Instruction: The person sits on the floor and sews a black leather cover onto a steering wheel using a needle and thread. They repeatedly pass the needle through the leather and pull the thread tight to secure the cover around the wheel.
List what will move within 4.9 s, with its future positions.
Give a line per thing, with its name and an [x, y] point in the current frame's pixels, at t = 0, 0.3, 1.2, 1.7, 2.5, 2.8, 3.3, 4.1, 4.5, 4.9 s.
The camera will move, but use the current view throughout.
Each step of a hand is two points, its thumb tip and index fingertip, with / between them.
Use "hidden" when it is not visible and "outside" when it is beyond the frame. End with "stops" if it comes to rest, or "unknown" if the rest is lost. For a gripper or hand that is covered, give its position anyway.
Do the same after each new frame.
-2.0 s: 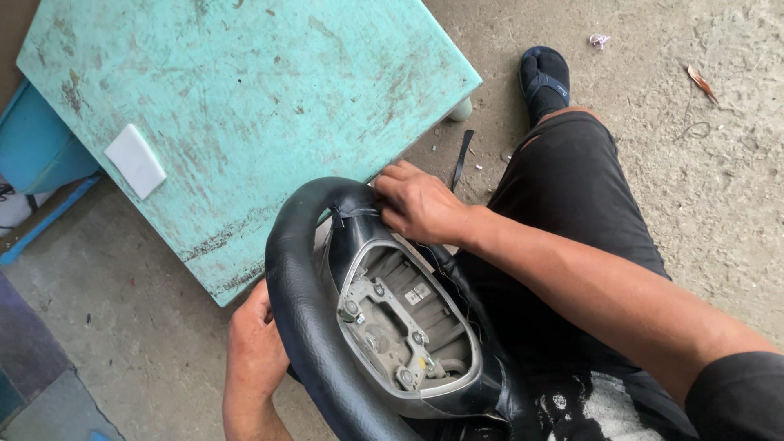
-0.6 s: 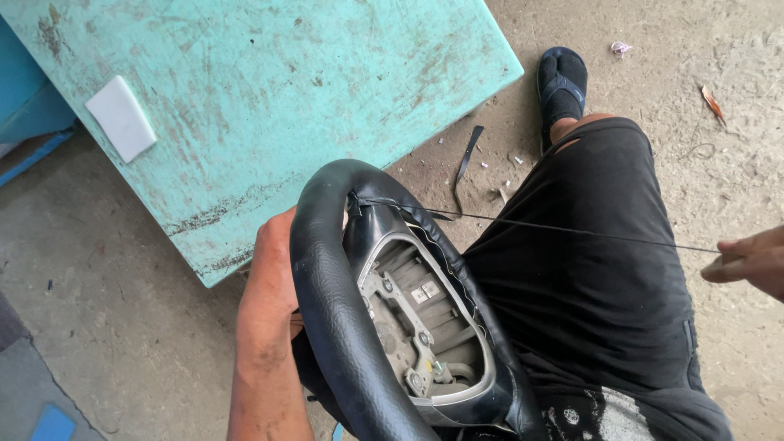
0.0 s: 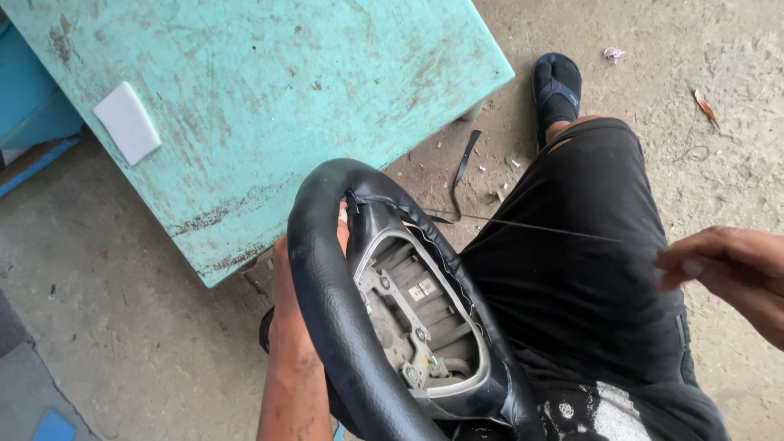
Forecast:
curved metal needle: hidden [700, 305] [667, 284] [642, 268] [467, 231] [369, 205] [371, 201] [360, 204] stops
black sewing thread: [539, 228] [539, 241] [494, 217] [461, 199] [438, 183] hidden hidden hidden hidden hidden
left hand: [342, 227]/[336, 222] [341, 227]/[334, 220] [339, 232]/[332, 225] [339, 227]/[332, 220] [334, 220]/[329, 217] [337, 223]/[330, 205] stops
right hand: [696, 261]/[670, 257] [706, 275]/[677, 273] [718, 363]/[688, 357] [733, 277]/[695, 259] [498, 242]/[487, 227] [386, 208]/[398, 205] [384, 209]/[395, 204] [368, 204]/[390, 208] [367, 201]/[381, 211] [371, 201]/[384, 212]

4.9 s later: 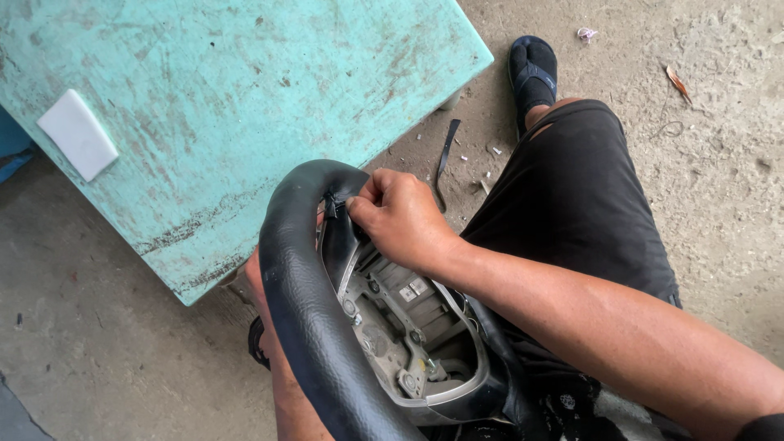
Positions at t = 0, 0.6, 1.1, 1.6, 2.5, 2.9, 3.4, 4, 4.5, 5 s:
steering wheel with black leather cover: [382, 315] [400, 309] [508, 234] [518, 219] [518, 215] [522, 218] [501, 241] [477, 271] [455, 292] [471, 280]
curved metal needle: [342, 203] [349, 196] [411, 155] [416, 147] [398, 146] [414, 143] [391, 156] hidden hidden [480, 293]
left hand: [309, 233]/[308, 213] [311, 225]/[320, 203] [369, 181]/[372, 166] [385, 162]/[384, 155] [389, 157]/[393, 146] [387, 159]/[390, 148] [379, 178]/[382, 157] [365, 211]/[365, 205] [353, 247]/[355, 231] [356, 237]/[349, 226]
right hand: [354, 202]/[369, 212] [360, 195]/[376, 205] [424, 148]/[441, 155] [430, 136]/[443, 147] [413, 147]/[418, 149] [432, 142]/[431, 145] [405, 155]/[406, 159] [414, 184]/[395, 157] [380, 228]/[362, 209] [494, 313]/[481, 312]

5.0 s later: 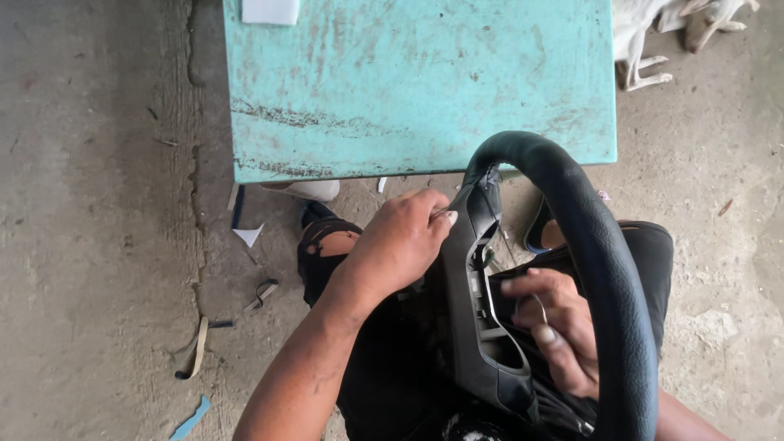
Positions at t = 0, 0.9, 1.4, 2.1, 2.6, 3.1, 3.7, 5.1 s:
steering wheel with black leather cover: [539, 294] [539, 301] [501, 300] [425, 300] [439, 305] [468, 293] [502, 293] [512, 290]
curved metal needle: [540, 307] [521, 314] [494, 324] [458, 337] [489, 351] hidden hidden hidden
black sewing thread: [503, 239] [517, 266] [476, 212] [428, 234] [447, 239] [511, 228] [573, 296] [498, 245]
left hand: [452, 214]/[445, 204] [477, 236]/[473, 240] [472, 253]/[470, 252] [450, 281]/[454, 285] [480, 281]/[490, 288] [546, 254]/[545, 254] [511, 294]/[522, 310] [527, 269]/[545, 266]
right hand: [545, 327]/[531, 323] [539, 315]/[529, 312] [521, 351]/[512, 339] [475, 347]/[456, 337] [498, 358]/[483, 353] [499, 376]/[480, 371] [608, 357]/[591, 338] [548, 293]/[533, 302]

